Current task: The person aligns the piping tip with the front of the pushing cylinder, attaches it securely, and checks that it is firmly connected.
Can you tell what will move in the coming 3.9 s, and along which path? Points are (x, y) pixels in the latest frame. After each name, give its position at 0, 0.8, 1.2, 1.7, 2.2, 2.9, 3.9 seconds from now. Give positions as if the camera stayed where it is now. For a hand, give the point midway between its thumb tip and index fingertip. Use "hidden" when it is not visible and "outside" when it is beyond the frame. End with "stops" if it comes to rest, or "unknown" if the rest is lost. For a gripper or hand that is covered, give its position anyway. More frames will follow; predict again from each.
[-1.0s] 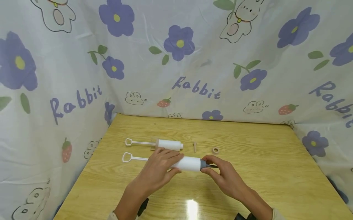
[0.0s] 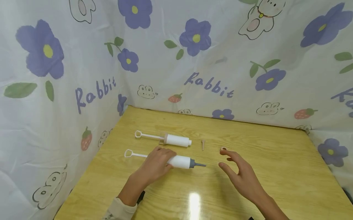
white piping syringe with gray tip: (174, 161) (170, 166) (171, 166) (181, 165) stops
left hand: (170, 160) (162, 162) (165, 161) (183, 140) (191, 140) (206, 138) (201, 138)
right hand: (213, 155) (213, 158) (217, 156) (229, 146) (230, 144) (225, 142) (218, 143)

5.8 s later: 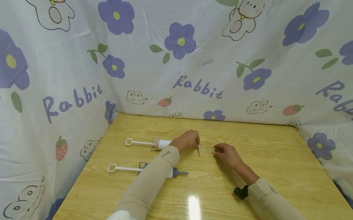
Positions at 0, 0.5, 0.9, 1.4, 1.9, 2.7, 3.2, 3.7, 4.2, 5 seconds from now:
thin pink piping tip: (199, 150) (193, 148) (191, 147) (187, 149) (180, 152) (174, 155) (173, 155) (175, 154) (183, 151) (186, 150)
pink coupler ring: (215, 151) (213, 152) (214, 151) (215, 151) (213, 152) (211, 154) (211, 155) (210, 154) (207, 152) (204, 150)
left hand: (193, 145) (187, 143) (185, 143) (180, 146) (173, 149) (165, 154) (164, 156) (165, 155) (171, 153) (176, 151)
right hand: (209, 149) (208, 148) (209, 148) (209, 148) (206, 150) (205, 151) (205, 152) (204, 151) (203, 149) (199, 148)

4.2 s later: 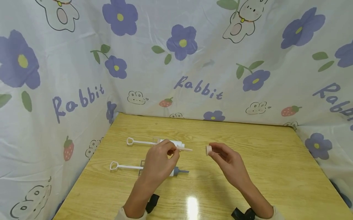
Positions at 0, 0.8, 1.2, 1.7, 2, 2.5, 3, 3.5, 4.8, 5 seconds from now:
thin pink piping tip: (185, 149) (188, 148) (192, 147) (193, 148) (193, 148) (194, 148) (196, 149) hidden hidden hidden
pink coupler ring: (208, 150) (205, 148) (202, 148) (200, 148) (200, 148) (199, 149) (198, 149) (198, 150) (204, 150) (204, 150)
left hand: (173, 151) (177, 150) (180, 150) (182, 150) (182, 151) (186, 151) (189, 152) (191, 153) (187, 150) (184, 148)
right hand: (204, 148) (200, 146) (197, 146) (195, 146) (195, 146) (195, 147) (194, 147) (194, 148) (199, 148) (200, 148)

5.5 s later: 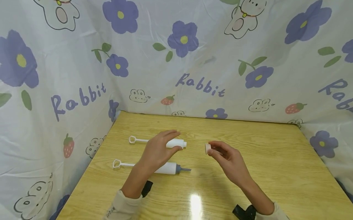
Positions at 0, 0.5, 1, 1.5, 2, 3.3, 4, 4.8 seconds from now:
left hand: (176, 141) (168, 138) (164, 137) (160, 137) (159, 138) (159, 141) (161, 140) (163, 142)

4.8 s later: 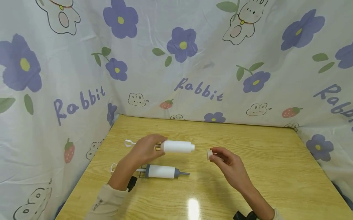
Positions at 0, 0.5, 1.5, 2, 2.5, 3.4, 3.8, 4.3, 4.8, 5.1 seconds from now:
white piping syringe with pink trim: (174, 147) (176, 148) (178, 151) (181, 153) (184, 154) stops
left hand: (162, 146) (163, 148) (165, 151) (168, 153) (170, 154) stops

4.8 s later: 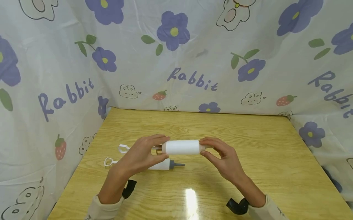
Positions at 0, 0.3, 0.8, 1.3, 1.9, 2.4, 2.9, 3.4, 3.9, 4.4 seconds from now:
white piping syringe with pink trim: (178, 147) (179, 148) (178, 148) (178, 149) (179, 149) (181, 146) (179, 144) (168, 133) (163, 132) (160, 138)
thin pink piping tip: (210, 147) (212, 149) (210, 149) (210, 149) (211, 150) (213, 148) (212, 147) (198, 133) (189, 132) (182, 137)
pink coupler ring: (202, 147) (203, 148) (202, 149) (202, 149) (203, 150) (205, 147) (202, 146) (189, 133) (181, 132) (175, 137)
left hand: (165, 147) (165, 147) (164, 147) (165, 147) (166, 148) (170, 146) (172, 145) (163, 134) (157, 134) (153, 139)
right hand: (196, 148) (197, 145) (195, 147) (195, 148) (195, 149) (198, 147) (199, 143) (210, 138) (209, 140) (207, 142)

